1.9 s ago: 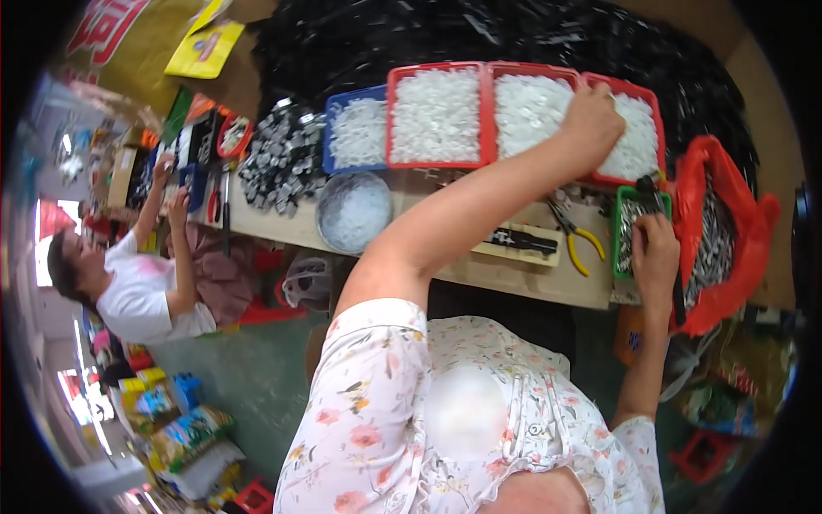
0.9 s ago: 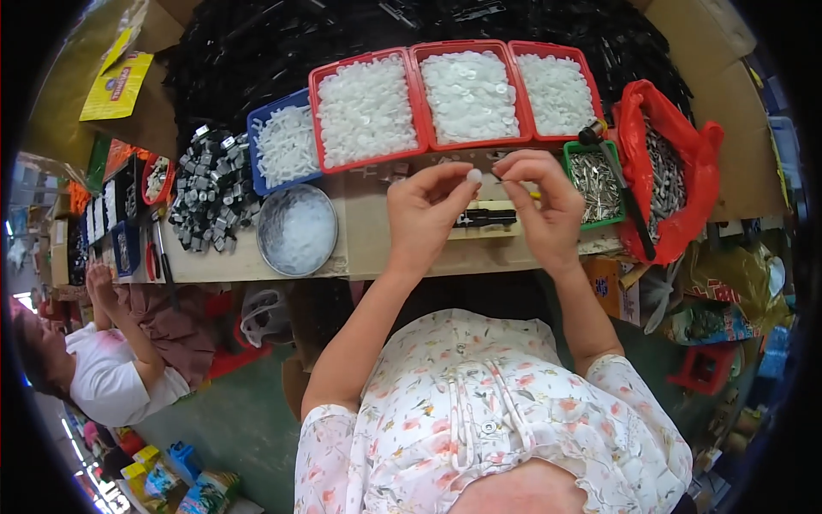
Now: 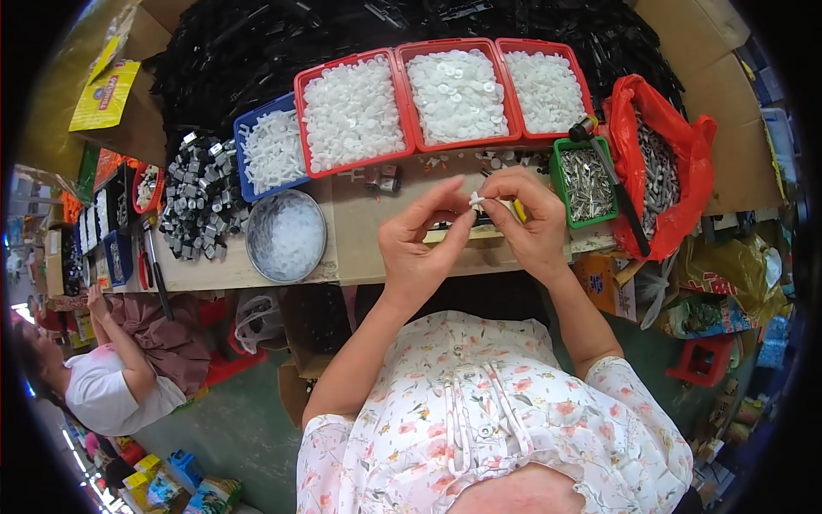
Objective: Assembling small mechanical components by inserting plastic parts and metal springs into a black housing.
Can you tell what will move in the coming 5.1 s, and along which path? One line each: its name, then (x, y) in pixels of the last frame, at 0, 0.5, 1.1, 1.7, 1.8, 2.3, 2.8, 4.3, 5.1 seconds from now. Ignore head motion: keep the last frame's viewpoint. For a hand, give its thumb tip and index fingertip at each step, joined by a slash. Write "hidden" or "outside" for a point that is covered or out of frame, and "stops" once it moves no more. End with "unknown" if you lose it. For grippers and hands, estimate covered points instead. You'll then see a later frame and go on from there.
small white plastic gear: (475, 200) (459, 218) stops
small metal pin: (478, 200) (459, 222) (466, 223) (461, 220) (462, 219) hidden hidden hidden hidden
white plastic plunger rod: hidden hidden hidden hidden hidden hidden hidden (267, 201) (281, 217)
gray metal spring: hidden hidden hidden hidden hidden hidden hidden (632, 154) (555, 160)
left hand: (470, 214)/(467, 191) (463, 233)/(457, 204) (458, 244)/(453, 218) (454, 247)/(460, 227) (453, 246)/(460, 226) (444, 251)/(452, 233) (464, 247)/(469, 227) (262, 201)/(254, 196) (283, 222)/(277, 217)
right hand: (483, 205)/(485, 196) (474, 224)/(472, 212) (480, 222)/(476, 212) (479, 222)/(476, 211) (478, 222)/(475, 209) (490, 227)/(485, 209) (656, 173)/(657, 157) (631, 153)/(629, 143) (558, 170)/(552, 149)

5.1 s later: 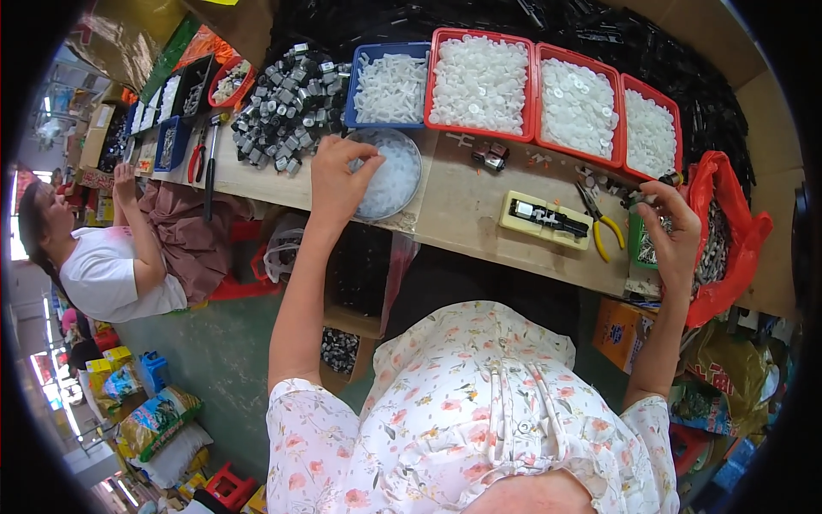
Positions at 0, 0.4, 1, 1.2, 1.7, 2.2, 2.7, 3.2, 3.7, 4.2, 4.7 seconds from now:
white plastic plunger rod: (376, 154) (376, 151) (461, 164) (497, 171) (530, 185) (531, 194) (561, 215) (552, 221) stops
gray metal spring: (645, 198) (571, 195) (540, 166) (552, 183) (569, 197) (553, 201) (578, 222) stops
left hand: (376, 159)/(371, 153) (380, 162)/(373, 153) (448, 172)/(441, 159) (484, 179)/(480, 164) (509, 188)/(509, 175) (521, 197)/(523, 180) (551, 219)/(556, 204) (538, 237)/(546, 225) (550, 226)/(559, 215) (444, 159)/(343, 117) (507, 215)/(512, 154)
right hand: (644, 208)/(645, 187) (571, 203)/(571, 184) (547, 188)/(555, 168) (552, 206)/(564, 186) (566, 217)/(578, 200) (560, 224)/(566, 202) (579, 246)/(586, 217) (578, 250)/(584, 228) (573, 244)/(581, 223) (535, 287)/(539, 260) (678, 121)/(685, 109)

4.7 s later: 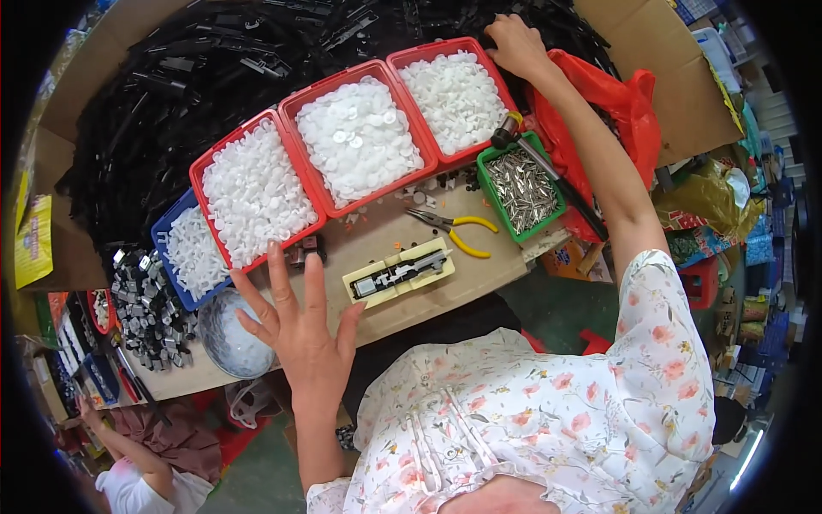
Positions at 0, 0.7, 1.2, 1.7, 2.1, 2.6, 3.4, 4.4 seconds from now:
small hammer with black handle: (556, 177) (556, 177) (556, 177) (556, 177) (556, 177) (553, 164) (499, 277) (438, 286)
black plastic housing cover: hidden (376, 274) (400, 269) (391, 269) (409, 263) (415, 258) stops
left hand: (353, 303)/(311, 255) (394, 286)/(364, 245) (350, 306)/(307, 271) (345, 305)/(325, 282) (406, 286)/(397, 260) (404, 284)/(401, 255) (400, 280)/(398, 253) (430, 298)/(420, 265)
right hand: (489, 45)/(490, 28) (419, 263)/(402, 249) (431, 275)/(421, 250) (415, 275)/(405, 253) (420, 267)/(409, 244) (544, 158)/(543, 144) (487, 273)/(473, 250) (437, 275)/(414, 253)

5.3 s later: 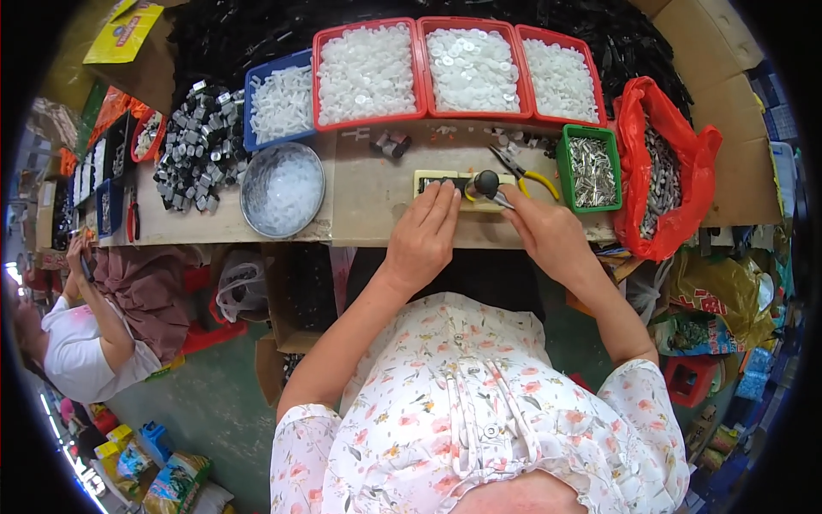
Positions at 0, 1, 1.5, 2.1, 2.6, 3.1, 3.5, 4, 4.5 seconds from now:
small hammer with black handle: (527, 221) (651, 168) (648, 179) stops
yellow-handled pliers: (523, 176) (523, 176) (523, 176) (526, 176) (505, 187) (507, 219) (445, 228) (543, 161) (513, 171)
black plastic housing: (462, 189) (480, 190) (477, 168) (418, 168) (452, 182) (440, 234) (351, 275) hidden hidden
black plastic housing cover: (462, 185) (481, 184) (468, 169) (424, 174) (447, 190) (441, 244) (354, 275) hidden hidden
left hand: (446, 221)/(453, 193) (472, 202)/(475, 175) (451, 195)/(463, 159) (439, 179)/(437, 171) (467, 195)/(460, 180) (453, 208)/(469, 243) (369, 280)/(367, 296) (306, 263)/(316, 253) (270, 63)/(280, 54)
right hand: (519, 210)/(514, 185) (646, 148)/(651, 137) (555, 204)/(558, 194) (537, 197)/(539, 191) (529, 210)/(517, 192) (523, 233)/(519, 222) (487, 236)/(458, 219) (534, 196)/(512, 191) (543, 196)/(528, 164)

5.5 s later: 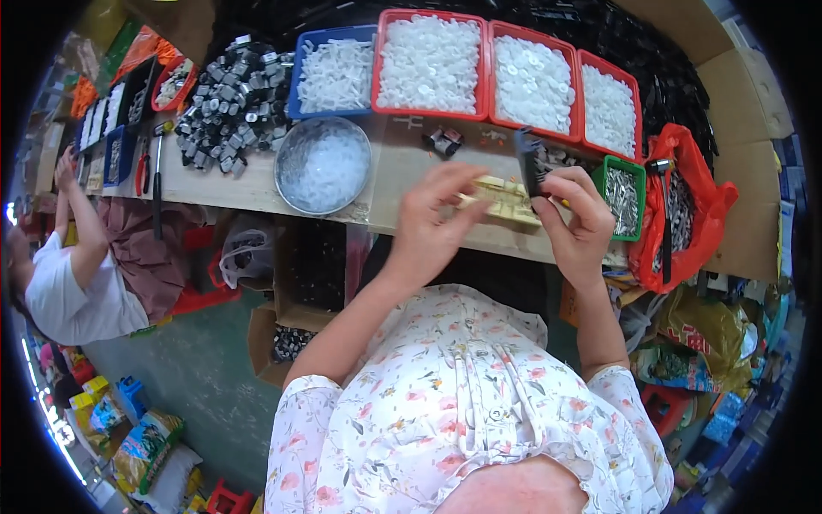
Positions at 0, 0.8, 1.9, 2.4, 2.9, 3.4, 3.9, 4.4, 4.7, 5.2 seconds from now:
black plastic housing: (529, 167) (503, 194) (513, 193) stops
silver and black square button: hidden hidden (464, 144) (470, 172) (479, 189) stops
left hand: (482, 202)/(485, 178) (423, 160)/(442, 138) (433, 152)/(446, 131) (453, 167)/(469, 163) (449, 188)/(453, 175) (454, 205)/(476, 187) (455, 209)/(475, 186) (451, 222)/(467, 192) (465, 192)/(471, 166) (454, 90)/(454, 91)
right hand: (534, 202)/(536, 184) (523, 225)/(517, 203) (472, 159)/(476, 141) (479, 187)/(477, 159) (488, 203)/(490, 184) (487, 202)/(485, 184) (489, 202)/(484, 179) (490, 270)/(478, 198) (597, 195)/(596, 183) (626, 204)/(628, 200)

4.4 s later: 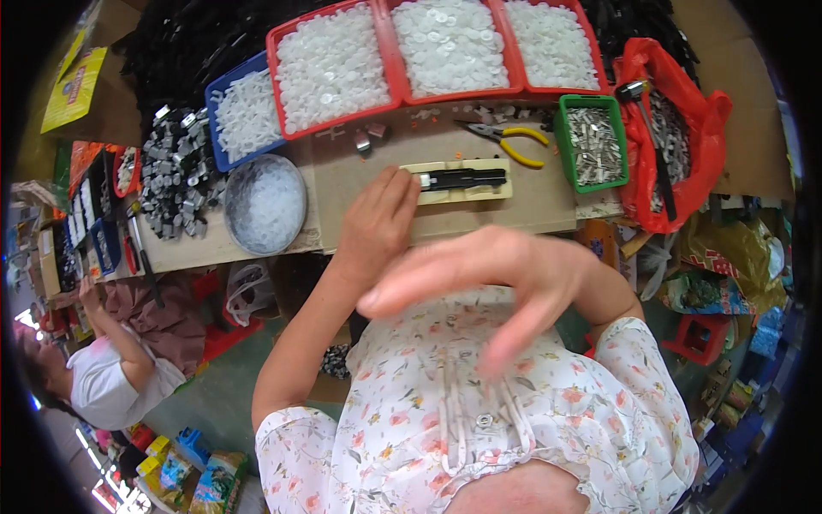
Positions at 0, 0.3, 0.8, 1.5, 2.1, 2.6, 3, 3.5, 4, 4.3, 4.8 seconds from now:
small white plastic gear: hidden hidden hidden hidden (437, 140) (425, 141) (442, 153) (448, 172) (436, 181) (440, 182) hidden
small metal pin: hidden hidden hidden hidden (453, 148) (442, 153) (452, 148) (451, 175) (441, 181) (443, 184) hidden
left hand: (408, 220)/(413, 185) (406, 188)/(402, 160) (366, 83)/(367, 84) (387, 64)/(386, 63) (430, 141)/(430, 134) (420, 147)/(418, 137) (428, 158)/(427, 145) (452, 188)/(444, 161) (436, 204)/(426, 180) (439, 213)/(438, 190) (433, 211)/(432, 188)
right hand: (433, 279)/(386, 212) (557, 148)/(553, 133) (603, 143)/(604, 137) (607, 139)/(608, 133) (466, 155)/(466, 144) (453, 158)/(453, 155) (458, 152)/(458, 140) (461, 173)/(463, 162) (454, 178)/(454, 169) (453, 178)/(452, 170) (462, 240)/(436, 191)

